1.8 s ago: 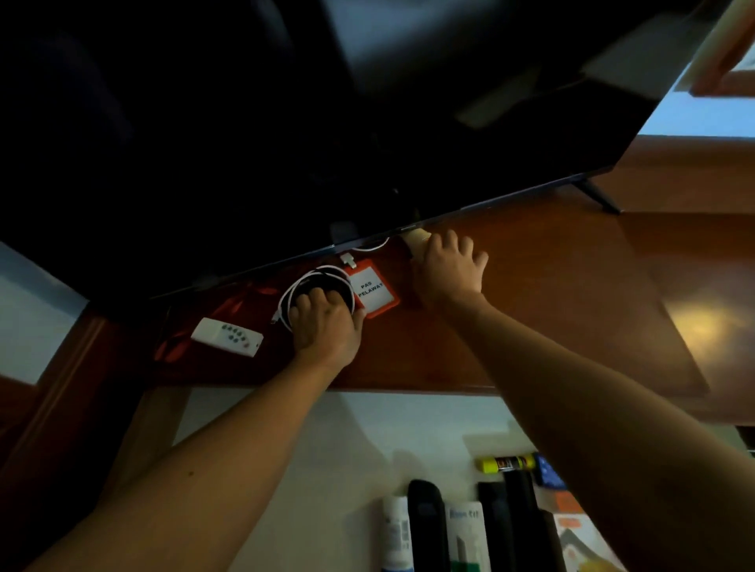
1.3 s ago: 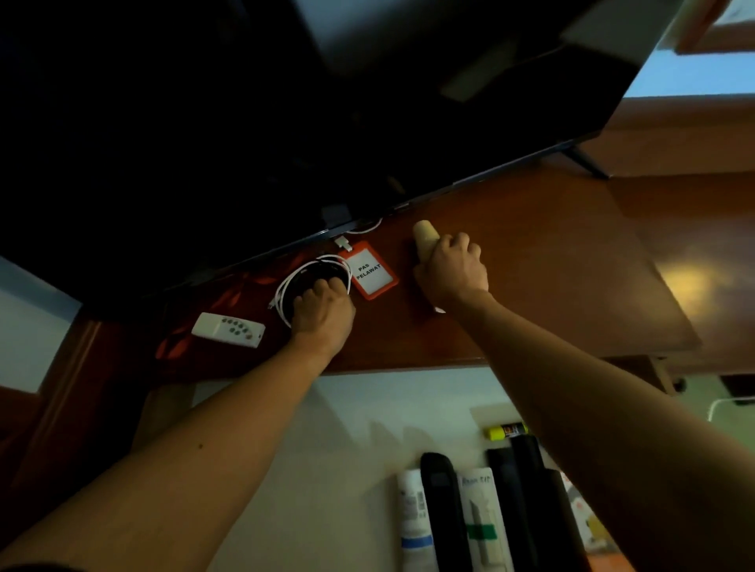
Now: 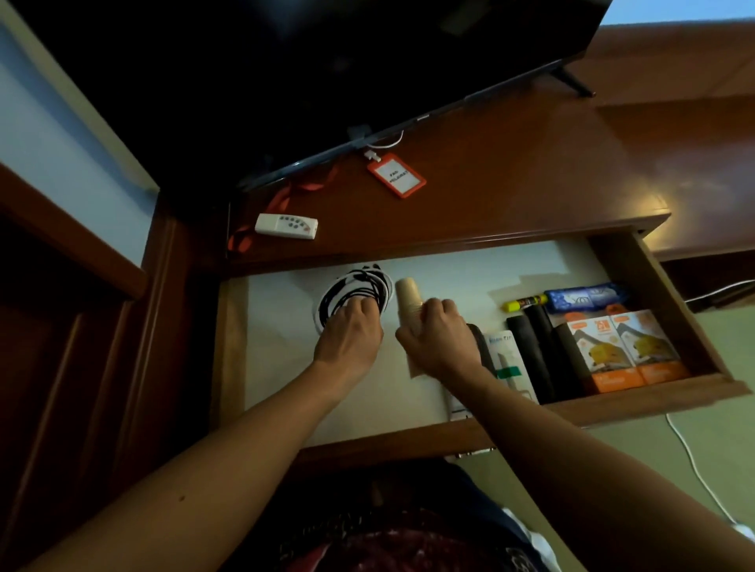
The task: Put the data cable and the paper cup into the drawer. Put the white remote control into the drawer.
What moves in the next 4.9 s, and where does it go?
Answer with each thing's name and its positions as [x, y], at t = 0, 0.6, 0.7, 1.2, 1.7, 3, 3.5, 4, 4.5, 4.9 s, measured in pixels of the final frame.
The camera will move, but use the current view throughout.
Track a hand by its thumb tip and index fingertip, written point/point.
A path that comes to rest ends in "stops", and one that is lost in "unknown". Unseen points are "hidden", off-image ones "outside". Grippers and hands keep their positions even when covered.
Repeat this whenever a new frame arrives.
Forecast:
coiled black and white data cables: [353, 298] [346, 358] [347, 361] [355, 366] [362, 372] [381, 386] [385, 397] stops
stack of brown paper cups: [413, 323] [413, 372] [414, 371] [423, 368] [424, 370] [425, 377] [426, 375] [425, 375] [430, 384] [430, 384]
left hand: [369, 313]/[367, 310] [351, 389]/[352, 383] [353, 394]/[352, 397] [358, 391]/[358, 392] [401, 401]/[373, 389] [378, 368]/[367, 336] [386, 378]/[383, 361] [385, 376]/[379, 357] [326, 279]/[327, 258] [287, 251]/[303, 198]
right hand: [401, 325]/[425, 314] [411, 380]/[427, 366] [413, 379]/[429, 366] [418, 379]/[437, 365] [418, 371]/[438, 366] [419, 371]/[438, 367] [422, 372]/[439, 366] [420, 371]/[439, 366] [405, 347]/[419, 319] [381, 240]/[392, 208]

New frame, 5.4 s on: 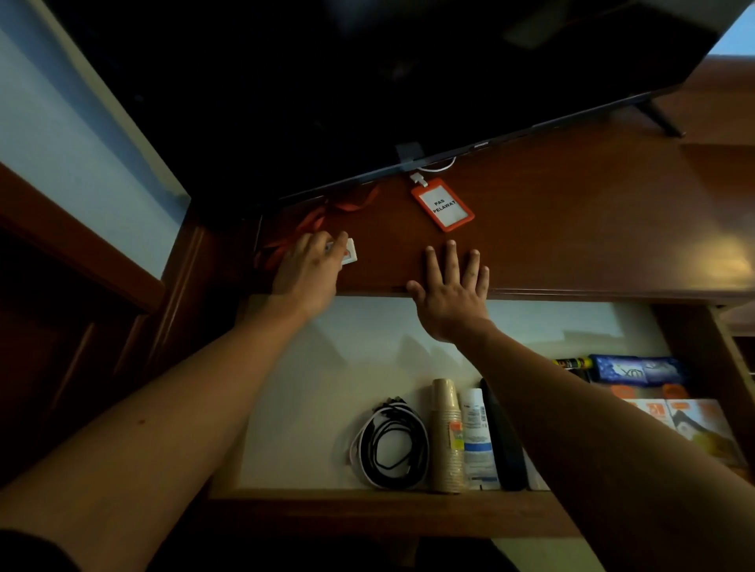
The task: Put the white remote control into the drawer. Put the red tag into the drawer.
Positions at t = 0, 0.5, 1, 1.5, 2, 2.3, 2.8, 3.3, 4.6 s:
white remote control: [340, 251] [347, 375] [335, 436] [340, 447] [339, 449] [341, 452] [337, 457] stops
red tag with lanyard: [442, 204] [442, 204] [442, 204] [442, 204] [442, 204] [442, 204] [442, 204] [441, 201] [494, 291]
left hand: [329, 267]/[341, 230] [354, 375]/[342, 353] [348, 431]/[325, 416] [343, 427]/[330, 422] [340, 434]/[329, 418] [343, 425]/[330, 412] [393, 282]/[391, 261] [409, 239]/[395, 212] [476, 286]/[490, 279]
right hand: [412, 280]/[433, 249] [412, 278]/[434, 247] [408, 283]/[430, 250] [410, 283]/[431, 250] [409, 284]/[430, 251] [409, 286]/[430, 253] [419, 273]/[427, 256] [442, 215]/[470, 199] [522, 314]/[501, 303]

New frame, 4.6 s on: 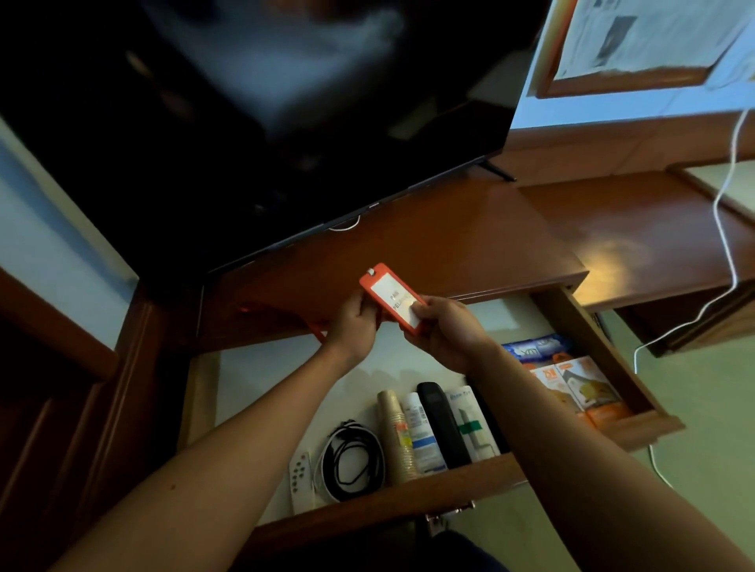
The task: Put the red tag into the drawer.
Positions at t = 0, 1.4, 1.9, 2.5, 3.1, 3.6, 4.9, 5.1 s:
red tag with lanyard: [393, 296] [451, 270] [460, 274] [445, 251] [455, 293] [454, 304] [447, 331] [450, 344]
left hand: [378, 294]/[388, 289] [430, 256]/[447, 264] [460, 286]/[457, 292] [430, 274]/[443, 275] [453, 284]/[450, 281] [452, 287]/[443, 285] [429, 338]/[435, 318] [407, 325]/[403, 302]
right hand: [414, 307]/[401, 304] [470, 266]/[447, 266] [462, 278]/[456, 251] [469, 246]/[458, 243] [464, 272]/[453, 269] [470, 288]/[457, 285] [455, 324]/[455, 319] [458, 336]/[460, 331]

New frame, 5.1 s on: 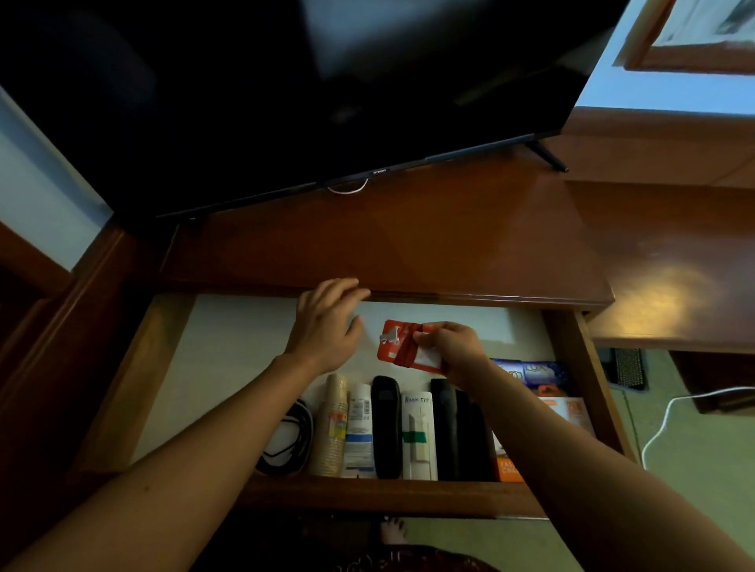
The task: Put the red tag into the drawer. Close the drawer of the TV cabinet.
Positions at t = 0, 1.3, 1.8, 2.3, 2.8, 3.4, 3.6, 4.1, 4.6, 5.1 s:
red tag with lanyard: [410, 346] [398, 359] [399, 361] [401, 359] [401, 374] [401, 374] [401, 374] [401, 374] [401, 374] hidden
wooden TV cabinet drawer: [363, 396] [363, 396] [363, 396] [363, 396] [363, 396] [363, 396] [363, 396] [361, 397] [360, 381] [361, 344]
left hand: [358, 314]/[362, 289] [359, 281]/[344, 252] [359, 282]/[345, 254] [353, 294]/[339, 263] [360, 443]/[354, 406] [325, 509]/[308, 461] [326, 509]/[311, 461] [326, 504]/[313, 451] [323, 468]/[314, 419] [339, 376]/[320, 316]
right hand: [417, 339]/[423, 335] [404, 356]/[401, 346] [402, 357]/[406, 343] [413, 362]/[415, 346] [417, 443]/[414, 422] [405, 515]/[429, 457] [407, 516]/[429, 459] [406, 511]/[428, 459] [401, 478]/[421, 432] [403, 381]/[425, 325]

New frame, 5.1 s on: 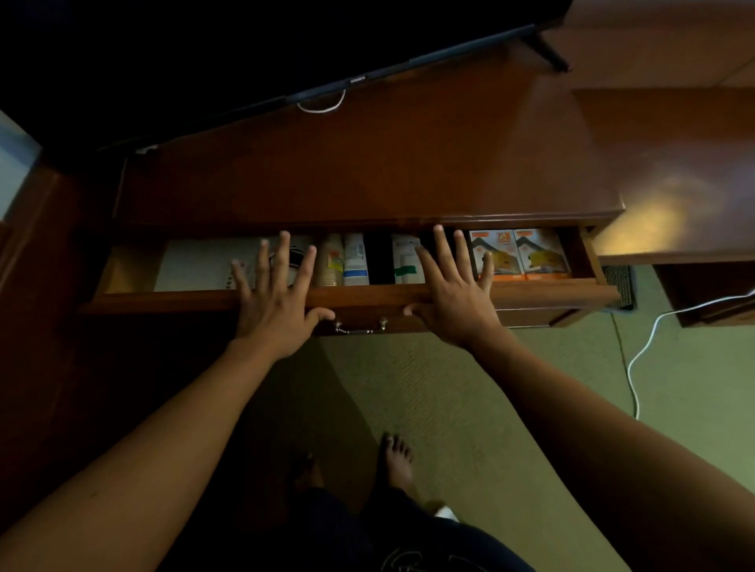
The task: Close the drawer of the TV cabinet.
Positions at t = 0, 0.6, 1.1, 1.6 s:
wooden TV cabinet drawer: [354, 274] [355, 245] [358, 236] [355, 237]
left hand: [334, 308]/[305, 244] [335, 243]/[307, 176] [334, 228]/[308, 179] [330, 230]/[307, 180]
right hand: [404, 307]/[423, 245] [398, 244]/[415, 176] [398, 226]/[418, 178] [397, 228]/[415, 181]

